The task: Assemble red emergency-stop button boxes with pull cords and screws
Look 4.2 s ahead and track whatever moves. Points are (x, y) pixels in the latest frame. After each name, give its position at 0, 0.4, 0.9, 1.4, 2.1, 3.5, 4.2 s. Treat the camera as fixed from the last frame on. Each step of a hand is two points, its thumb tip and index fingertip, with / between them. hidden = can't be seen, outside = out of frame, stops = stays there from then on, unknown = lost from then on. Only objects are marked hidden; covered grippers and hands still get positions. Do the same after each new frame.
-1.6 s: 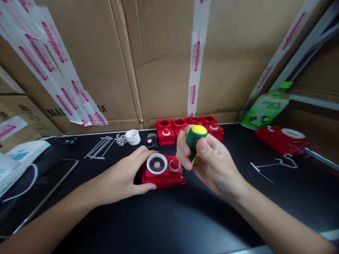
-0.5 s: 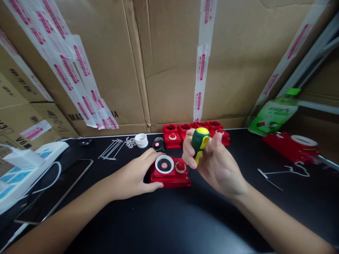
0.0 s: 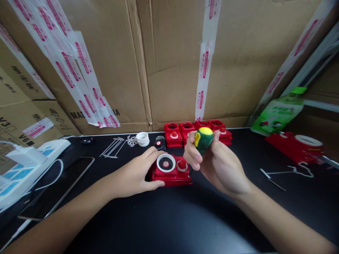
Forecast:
green and yellow screwdriver: (202, 142) (204, 142) (206, 143) (207, 144) (202, 143) (208, 142) (210, 144)
right hand: (215, 126)/(191, 141) (219, 127)/(202, 146) (217, 130)/(203, 144) (211, 133)/(203, 143) (215, 128)/(195, 142) (225, 122)/(198, 141) (236, 122)/(212, 150)

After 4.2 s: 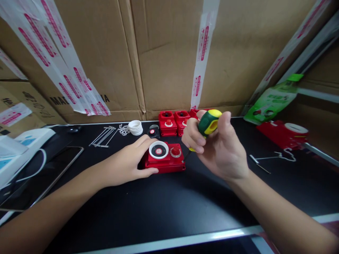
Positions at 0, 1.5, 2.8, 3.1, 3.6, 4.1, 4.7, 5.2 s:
green and yellow screwdriver: (207, 127) (203, 128) (233, 112) (196, 151) (188, 158) (184, 143) (182, 141) (198, 126)
red box cover with white ring: (166, 155) (166, 155) (166, 155) (167, 155) (165, 155) (164, 156) (168, 161) (165, 155)
left hand: (157, 169)/(163, 147) (157, 170)/(161, 150) (158, 167)/(163, 139) (159, 167)/(163, 142) (159, 167)/(162, 141) (157, 162)/(165, 149) (155, 164)/(166, 163) (127, 124)/(134, 119)
right hand: (238, 99)/(208, 134) (226, 103)/(191, 125) (215, 104)/(215, 123) (184, 165)/(190, 156) (191, 164)/(189, 163) (168, 153)/(169, 150) (160, 155)/(163, 152) (177, 130)/(182, 138)

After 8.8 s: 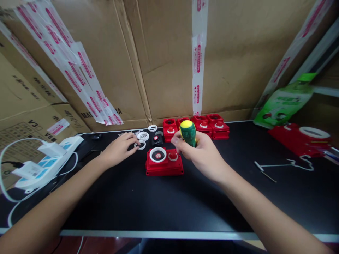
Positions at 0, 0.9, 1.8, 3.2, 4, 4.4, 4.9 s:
green and yellow screwdriver: (189, 134) (193, 132) (204, 121) (181, 141) (187, 150) (165, 152) (165, 152)
red box cover with white ring: (164, 159) (164, 159) (164, 159) (163, 158) (155, 141) (162, 158) (168, 213)
white plastic ring: (153, 128) (149, 126) hidden (140, 145) stops
white plastic ring: (140, 145) (136, 157) stops
left hand: (138, 147)/(139, 147) (148, 129)/(147, 129) (154, 162)/(152, 150) (155, 171)/(156, 150) (147, 157)/(145, 136) (152, 176)/(146, 147) (152, 225)/(165, 195)
right hand: (170, 138)/(174, 143) (174, 136)/(177, 139) (187, 123)/(190, 131) (178, 144)/(181, 145) (191, 154)/(193, 154) (184, 126)/(182, 135) (172, 141)/(175, 151)

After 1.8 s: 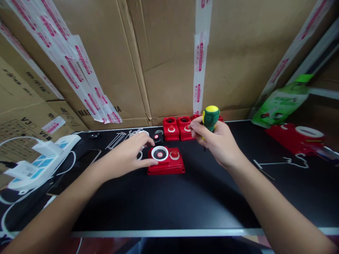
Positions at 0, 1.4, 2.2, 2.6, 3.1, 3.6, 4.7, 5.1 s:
green and yellow screwdriver: (210, 120) (184, 140) (189, 148) (194, 153) stops
red box cover with white ring: (166, 158) (165, 157) (157, 140) (166, 157) (173, 212) (173, 203) (168, 197) (168, 196)
left hand: (156, 161)/(153, 149) (157, 170)/(157, 149) (149, 157)/(146, 135) (155, 176)/(149, 146) (156, 225)/(168, 194) (155, 227)/(156, 189) (162, 230)/(148, 197) (160, 222)/(148, 196)
right hand: (191, 122)/(193, 130) (180, 143)/(182, 144) (192, 153)/(194, 152) (189, 124)/(186, 133) (176, 140)/(178, 150) (176, 141)/(178, 149) (161, 160)/(157, 157) (155, 128)/(156, 127)

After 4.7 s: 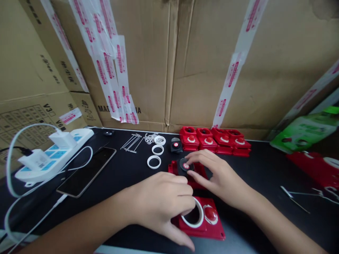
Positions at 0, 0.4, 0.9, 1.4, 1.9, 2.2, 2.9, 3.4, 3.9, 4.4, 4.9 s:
red box cover with white ring: (201, 217) (200, 215) (200, 214) (200, 214) (203, 213) (203, 211) (209, 213) (211, 211) (213, 204) (211, 215) (208, 220)
left hand: outside/(180, 214) (198, 249)/(179, 212) (198, 232)/(178, 209) (196, 242)/(186, 197) (191, 225)/(190, 198) (187, 229)/(183, 201) (202, 237)/(197, 197) (199, 231)/(202, 196) (200, 222)/(207, 188) (194, 231)/(204, 201) (189, 236)/(196, 208)
right hand: (192, 172)/(189, 168) (179, 135)/(179, 134) (175, 137)/(172, 131) (203, 152)/(199, 153) (214, 175)/(213, 180) (206, 216)/(208, 199) (206, 234)/(210, 202) (207, 231)/(213, 201) (212, 238)/(210, 190) (209, 241)/(214, 204) (206, 242)/(205, 205)

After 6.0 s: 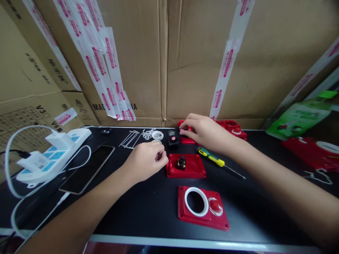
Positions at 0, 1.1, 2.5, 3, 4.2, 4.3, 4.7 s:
red box cover with white ring: (203, 207) (203, 207) (199, 195) (199, 198) (201, 201) (202, 202) (201, 200)
left hand: (162, 154)/(157, 161) (176, 181)/(174, 183) (198, 218)/(188, 193) (188, 219)/(190, 192) (200, 225)/(192, 193) (197, 223)/(192, 195) (191, 219)/(194, 191)
right hand: (181, 132)/(181, 131) (200, 160)/(204, 162) (193, 214)/(201, 190) (190, 210)/(201, 194) (191, 224)/(207, 200) (192, 218)/(207, 202) (196, 215)/(203, 199)

